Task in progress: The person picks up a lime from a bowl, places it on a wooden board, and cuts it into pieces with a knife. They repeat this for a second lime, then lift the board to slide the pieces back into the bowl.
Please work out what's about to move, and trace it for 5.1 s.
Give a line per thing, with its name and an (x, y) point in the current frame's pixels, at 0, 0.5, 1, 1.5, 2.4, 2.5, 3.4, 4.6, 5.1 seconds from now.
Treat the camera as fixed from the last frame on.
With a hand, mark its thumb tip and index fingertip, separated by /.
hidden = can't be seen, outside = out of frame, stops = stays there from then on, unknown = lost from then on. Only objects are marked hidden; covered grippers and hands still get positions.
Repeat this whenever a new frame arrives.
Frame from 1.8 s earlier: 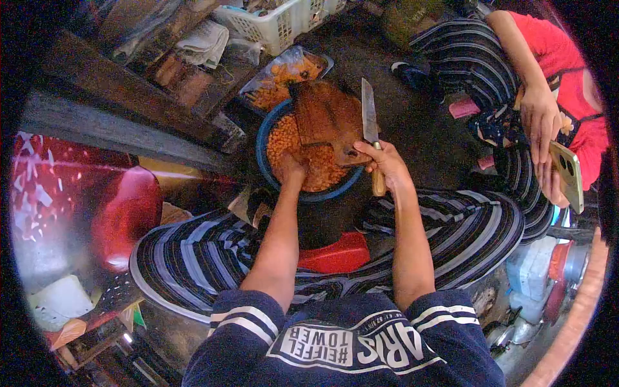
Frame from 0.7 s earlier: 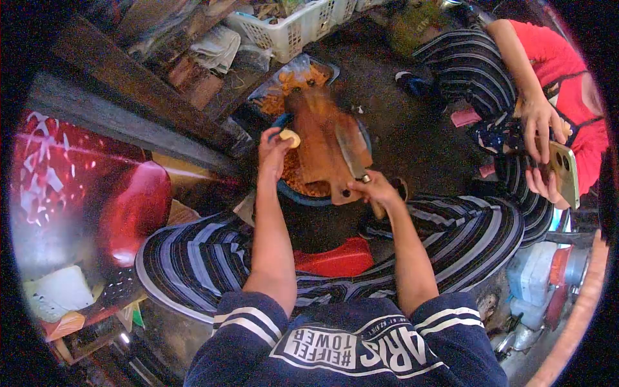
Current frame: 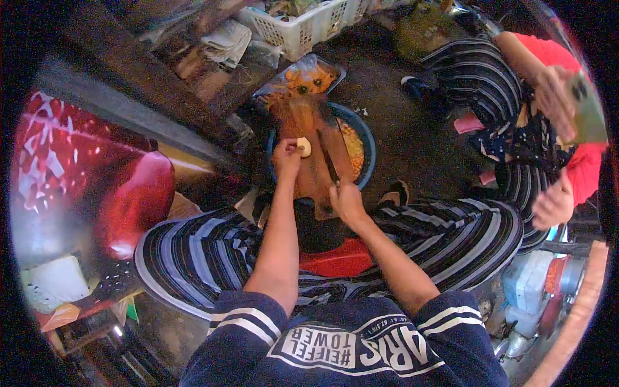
kitchen knife with wooden handle: (334, 174) (319, 166) (315, 164) (320, 176) (330, 171) (329, 172) (322, 173) (336, 172) (330, 174)
pale yellow lime or peeled potato: (303, 147) (304, 147) (304, 146) (305, 147) (308, 147) (308, 147) (310, 148) (315, 150) (314, 152)
left hand: (301, 147)/(296, 141) (304, 147)/(296, 146) (303, 147)/(297, 146) (304, 147)/(299, 144) (308, 144)/(302, 139) (307, 145)/(302, 140) (306, 146)/(311, 138) (316, 156)/(313, 141) (310, 160)/(310, 145)
right hand: (332, 186)/(338, 183) (324, 180)/(332, 183) (324, 180)/(328, 179) (330, 193)/(333, 191) (335, 189)/(340, 192) (334, 190)/(339, 195) (333, 190)/(335, 186) (340, 187)/(347, 189) (338, 191)/(343, 195)

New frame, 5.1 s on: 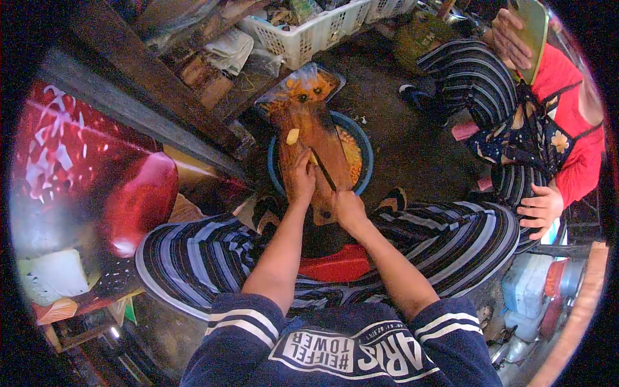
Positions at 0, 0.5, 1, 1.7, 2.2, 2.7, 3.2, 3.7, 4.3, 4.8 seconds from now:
kitchen knife with wooden handle: (328, 179) (326, 181) (339, 171) (338, 176) (334, 175) (331, 179) (328, 180) (327, 182) (329, 176) (352, 166)
pale yellow lime or peeled potato: (312, 158) (313, 155) (312, 155) (316, 156) (315, 157) (317, 157) (319, 157) (317, 157) (325, 153) (349, 147)
left hand: (309, 166)/(308, 151) (310, 165)/(309, 154) (316, 159)/(298, 141) (313, 163)/(313, 153) (312, 163)/(310, 153) (310, 164)/(309, 157) (311, 165)/(309, 160) (311, 165)/(309, 162) (292, 138)/(287, 130) (304, 147)/(296, 139)
right hand: (335, 196)/(341, 200) (333, 200)/(337, 197) (343, 187)/(349, 193) (345, 190)/(350, 192) (342, 192)/(347, 195) (339, 193)/(344, 198) (338, 203)/(340, 202) (333, 199)/(339, 200) (336, 191)/(341, 193) (355, 184)/(363, 179)

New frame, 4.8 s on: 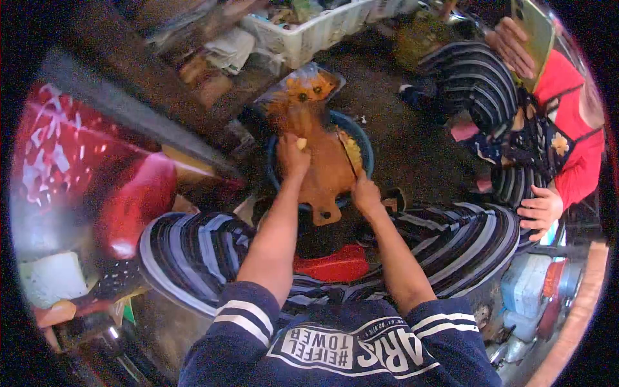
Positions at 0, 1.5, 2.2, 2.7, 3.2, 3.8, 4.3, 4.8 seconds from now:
kitchen knife with wooden handle: (352, 166) (353, 169) (349, 158) (350, 165) (324, 176) (322, 179) (319, 180) (341, 187)
pale yellow cut half: (301, 144) (305, 149) stops
left hand: (304, 147)/(296, 138) (306, 155)/(295, 141) (307, 154)/(300, 146) (306, 153)/(301, 146) (305, 154)/(301, 149) (304, 155)/(301, 150) (303, 156)/(302, 145) (308, 152)/(307, 151)
right hand: (355, 184)/(363, 180) (155, 265)/(151, 243) (349, 163)/(351, 150) (362, 176)/(374, 173) (327, 191)/(334, 184) (325, 194)/(332, 197) (322, 192)/(329, 196) (351, 204)/(361, 214)

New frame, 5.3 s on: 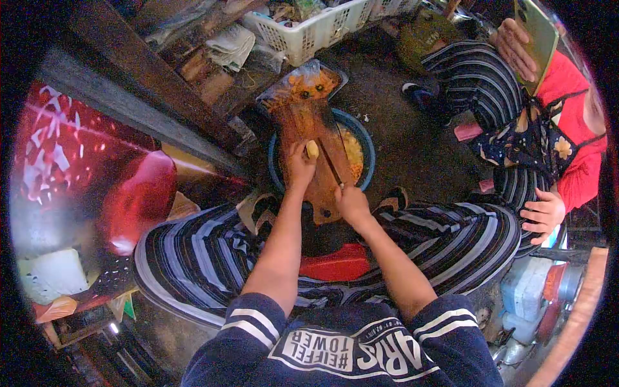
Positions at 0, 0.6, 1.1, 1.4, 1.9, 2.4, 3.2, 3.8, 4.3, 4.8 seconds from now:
left hand: (309, 154)/(306, 140) (308, 156)/(308, 143) (311, 158)/(309, 146) (307, 156)/(307, 145) (307, 157)/(306, 147) (307, 154)/(307, 146) (322, 156)/(316, 142) (312, 156)/(313, 147) stops
right hand: (339, 188)/(346, 194) (332, 190)/(341, 192) (327, 194)/(337, 195) (330, 192)/(339, 194) (329, 190)/(338, 195) (323, 194)/(335, 197) (348, 183)/(356, 183) (339, 191)/(349, 190) (337, 191)/(344, 196) (333, 192)/(342, 192)

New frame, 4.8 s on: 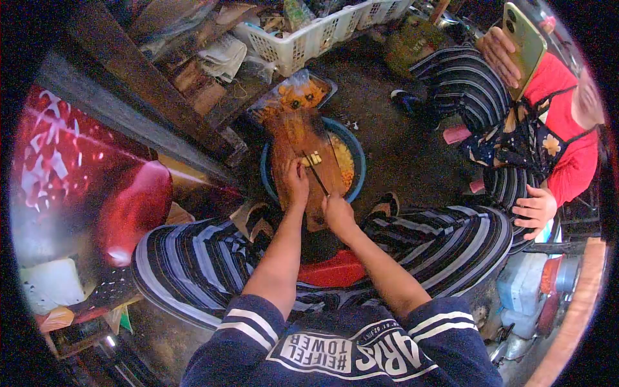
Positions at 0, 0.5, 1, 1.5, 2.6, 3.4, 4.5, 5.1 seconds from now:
wooden cutting board: (305, 161) (305, 161) (305, 161) (305, 161) (337, 130) (331, 134) stops
kitchen knife with wooden handle: (321, 185) (319, 186) (318, 184) (348, 176) (385, 133) (375, 140) (372, 142) (372, 144)
pale yellow cut half: (310, 160) (311, 159) (314, 158) (348, 155) hidden hidden hidden hidden
left hand: (303, 165)/(301, 160) (300, 166)/(300, 162) (283, 167)/(278, 159) (277, 165)/(272, 165) (340, 147)/(346, 147) (297, 162)/(301, 164) (301, 180)/(297, 170) (301, 157)/(296, 149)
right hand: (326, 199)/(335, 199) (325, 200)/(333, 202) (322, 199)/(329, 203) (353, 190)/(359, 197) (372, 144)/(377, 149) (362, 148)/(365, 152) stops

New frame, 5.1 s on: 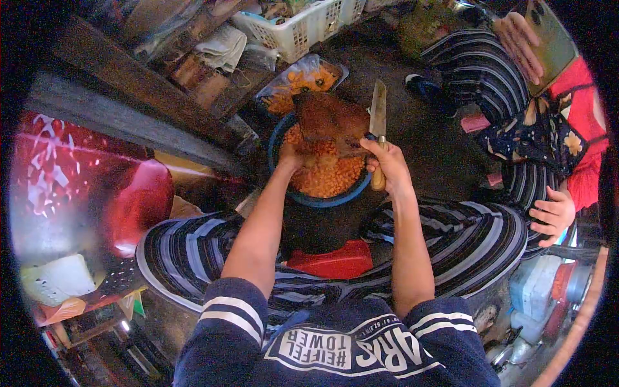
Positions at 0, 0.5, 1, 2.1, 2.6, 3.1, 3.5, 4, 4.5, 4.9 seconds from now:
wooden cutting board: (332, 121) (329, 125) (330, 128) (310, 150) stops
kitchen knife with wooden handle: (378, 134) (375, 146) (370, 160) (334, 184) (323, 167) (317, 166) (313, 162) (312, 161) (319, 177) (336, 167)
round yellow lime or peeled potato: hidden (294, 152) (290, 151) (303, 143) (301, 141) (299, 141) (298, 141) (300, 142) (304, 140) (305, 139)
left hand: (309, 145)/(304, 137) (292, 150)/(289, 146) (296, 151)/(292, 145) (304, 143)/(301, 133) (303, 143)/(297, 134) (302, 143)/(295, 139) (302, 143)/(295, 140) (301, 145)/(294, 140) (304, 144)/(297, 138) (295, 123)/(291, 114)
right hand: (364, 141)/(370, 145) (362, 160)/(367, 160) (358, 173)/(364, 170) (335, 200)/(341, 194) (324, 179)/(333, 177) (318, 176)/(324, 183) (316, 175)/(324, 183) (312, 177)/(317, 181) (323, 189)/(330, 195) (339, 178)/(347, 187)

